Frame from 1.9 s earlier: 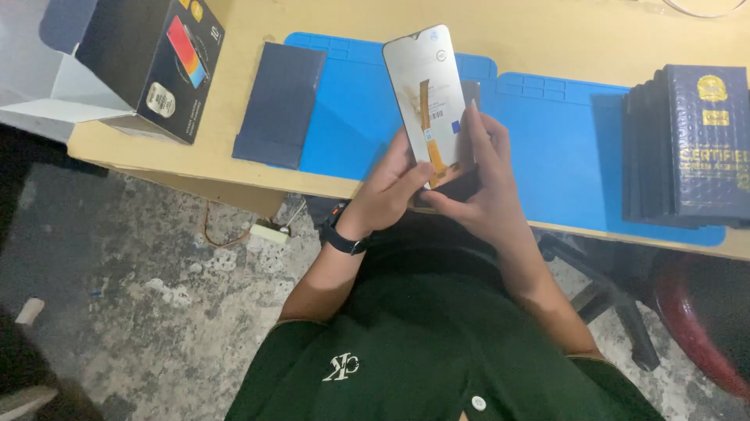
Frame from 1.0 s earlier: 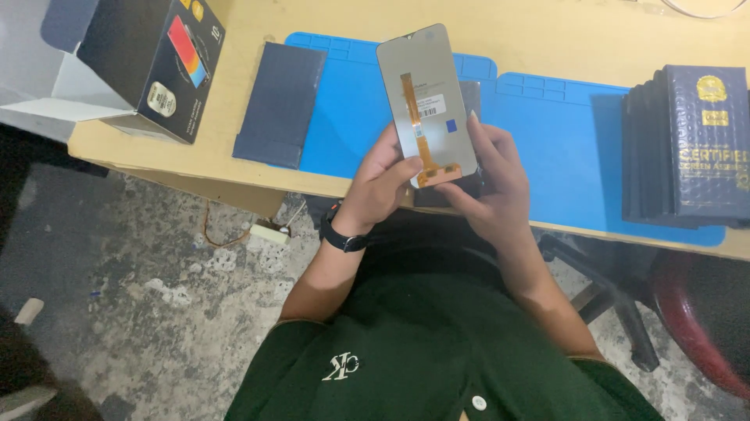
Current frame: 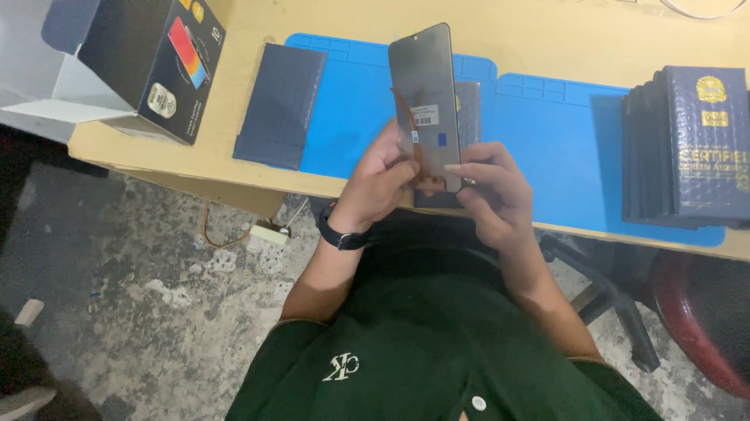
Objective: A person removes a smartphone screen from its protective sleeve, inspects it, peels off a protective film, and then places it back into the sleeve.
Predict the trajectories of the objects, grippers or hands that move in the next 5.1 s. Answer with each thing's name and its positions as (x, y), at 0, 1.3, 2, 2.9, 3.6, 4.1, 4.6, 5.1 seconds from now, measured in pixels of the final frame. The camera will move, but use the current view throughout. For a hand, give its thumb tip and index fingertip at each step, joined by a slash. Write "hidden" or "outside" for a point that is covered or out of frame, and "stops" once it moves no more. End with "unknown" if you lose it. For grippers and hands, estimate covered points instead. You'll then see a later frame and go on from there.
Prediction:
smartphone screen assembly: (427, 110) (481, 167) (481, 169) (466, 134) (488, 139) (489, 143) (488, 143) (479, 147)
left hand: (423, 161)/(433, 111) (444, 201)/(462, 144) (443, 201)/(467, 149) (450, 183)/(462, 120) (481, 210)/(484, 154) (481, 215)/(495, 179) (477, 219)/(491, 205) (471, 228)/(485, 225)
right hand: (460, 186)/(449, 167) (540, 143)/(537, 143) (552, 149)/(524, 122) (470, 146)/(521, 76) (490, 136)/(512, 79) (495, 140)/(516, 79) (493, 141)/(513, 81) (482, 148)/(496, 87)

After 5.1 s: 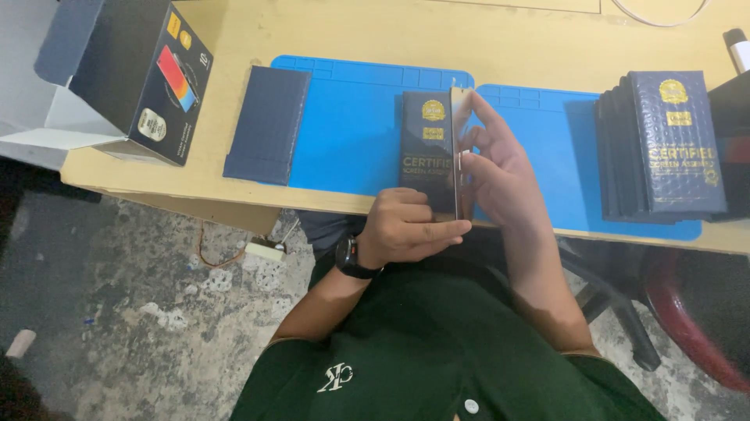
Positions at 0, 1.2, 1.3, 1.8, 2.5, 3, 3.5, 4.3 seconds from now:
smartphone screen assembly: (461, 156) (438, 215) (437, 216) (434, 195) (500, 141) (458, 107) (467, 114) (476, 127)
left hand: (458, 233)/(470, 230) (394, 208)/(407, 194) (395, 209)/(408, 186) (408, 203)/(389, 150) (434, 181)/(449, 166) (410, 168)/(416, 154) (421, 179)/(415, 156) (427, 179)/(425, 161)
right hand: (465, 157)/(474, 98) (431, 220)/(407, 148) (431, 222)/(405, 147) (429, 209)/(432, 120) (566, 134)/(524, 85) (527, 127)/(522, 90) (499, 138)/(503, 105) (578, 124)/(516, 102)

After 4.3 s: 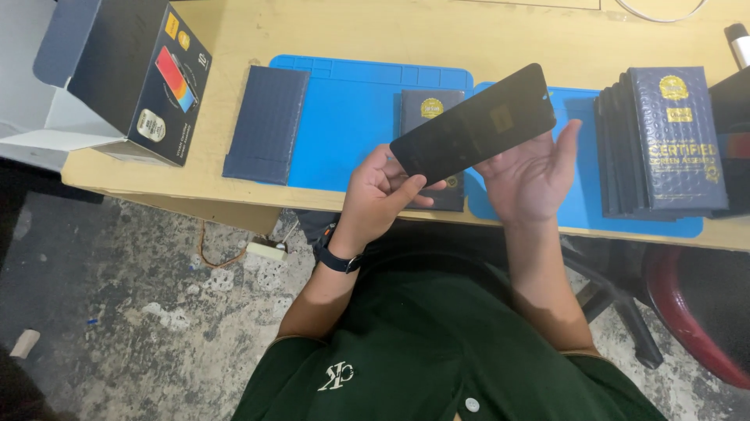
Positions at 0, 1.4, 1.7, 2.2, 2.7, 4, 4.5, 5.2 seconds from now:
smartphone screen assembly: (473, 125) (567, 165) (577, 165) (572, 167) stops
navy padded sleeve: (425, 115) (432, 146) (391, 140) (375, 160) stops
left hand: (425, 178)/(423, 159) (444, 200)/(456, 189) (316, 145)/(311, 119) (406, 172)/(413, 156) (419, 187)/(418, 159) (417, 178)/(468, 162) (449, 182)/(453, 141) (416, 175)/(434, 142)
right hand: (576, 121)/(514, 99) (569, 164)/(590, 133) (581, 163)/(602, 124) (576, 166)/(602, 128) (571, 168)/(598, 132) (568, 170)/(598, 136) (568, 171)/(595, 139) (573, 171)/(602, 136)

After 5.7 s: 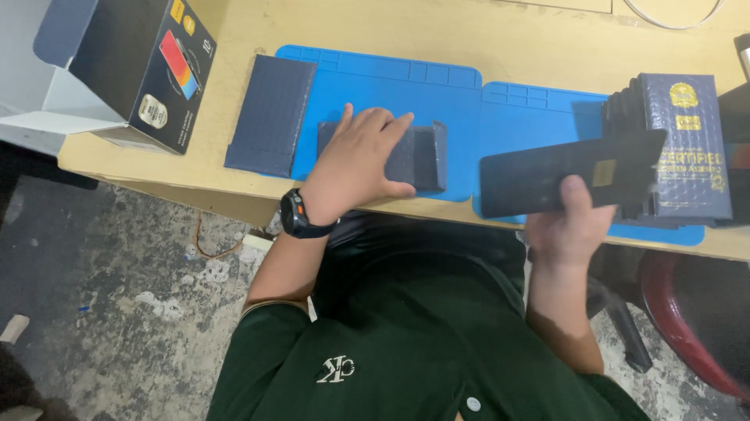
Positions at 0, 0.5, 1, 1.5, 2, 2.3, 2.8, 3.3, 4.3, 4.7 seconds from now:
smartphone screen assembly: (570, 175) (537, 194) (552, 176) (555, 180) (557, 173) (581, 171) (610, 183) (596, 182) (569, 200) (565, 198)
navy padded sleeve: (382, 156) (407, 160) (408, 176) (425, 173) (427, 172) (446, 168) (424, 163) (424, 167) (475, 181) (474, 178)
left hand: (413, 191)/(410, 119) (425, 200)/(425, 131) (428, 210)/(437, 142) (457, 198)/(461, 135) (453, 200)/(476, 132) (462, 198)/(487, 127) (433, 191)/(449, 126) (437, 193)/(454, 133) (508, 221)/(510, 136) (510, 222)/(512, 130)
right hand: (569, 179)/(599, 142) (527, 209)/(539, 189) (544, 180)/(564, 159) (546, 182)/(560, 161) (532, 177)/(551, 152) (587, 178)/(580, 140) (638, 185)/(637, 150) (610, 185)/(613, 156) (563, 219)/(580, 146) (650, 225)/(676, 181)

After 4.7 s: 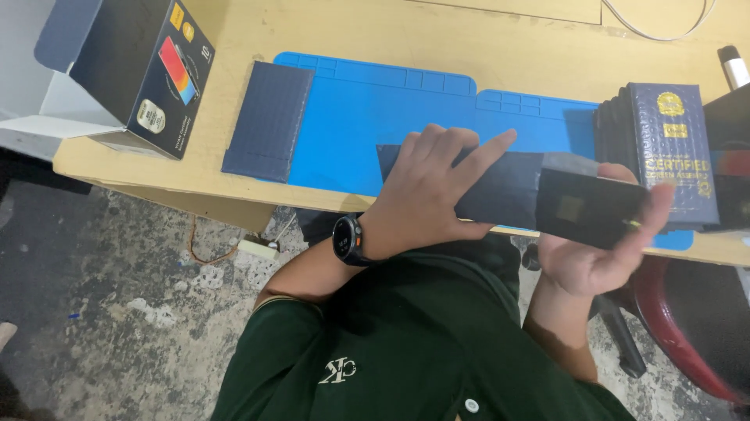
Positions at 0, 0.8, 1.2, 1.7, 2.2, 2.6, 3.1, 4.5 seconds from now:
navy padded sleeve: (471, 185) (469, 182) (464, 168) (445, 199) (440, 207) (451, 212) (452, 213) (732, 161)
left hand: (507, 228)/(508, 138) (503, 215)/(499, 129) (497, 198)/(473, 111) (443, 178)/(436, 123) (441, 183)/(456, 149) (448, 195)/(448, 184) (452, 206)/(461, 176) (445, 203)/(438, 195)
right hand: (642, 231)/(667, 188) (521, 207)/(523, 179) (517, 197)/(552, 157) (507, 172)/(538, 121) (490, 180)/(485, 167) (485, 178)/(496, 160) (480, 177)/(493, 142) (589, 256)/(612, 168)

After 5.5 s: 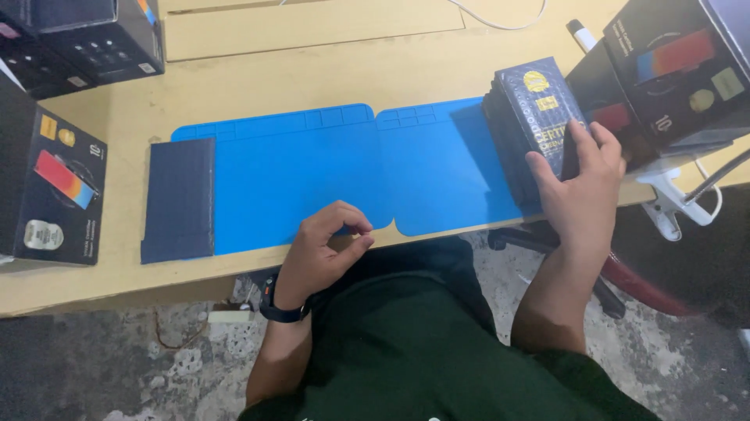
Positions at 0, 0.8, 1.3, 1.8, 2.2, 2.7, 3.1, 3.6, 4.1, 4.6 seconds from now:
navy padded sleeve: (553, 119) (547, 141) stops
navy padded sleeve: (179, 199) (179, 199) (260, 157) (327, 202) (399, 236) (326, 185) (345, 217) (382, 197) (356, 190) (356, 195)
left hand: (372, 235)/(369, 234) (365, 221)/(365, 227) (286, 190)/(237, 162) (321, 254)/(304, 210) (370, 279)/(379, 238) (337, 236)/(339, 198) (329, 243)/(341, 218) (328, 239)/(332, 198) (283, 201)/(287, 176) (323, 221)/(298, 186)
right hand: (535, 154)/(573, 122) (466, 223)/(466, 207) (464, 223)/(462, 205) (443, 231)/(447, 171) (451, 233)/(431, 211) (367, 270)/(365, 195) (413, 233)/(424, 167) (432, 204)/(454, 170) (411, 214)/(420, 194) (413, 202)/(417, 203)

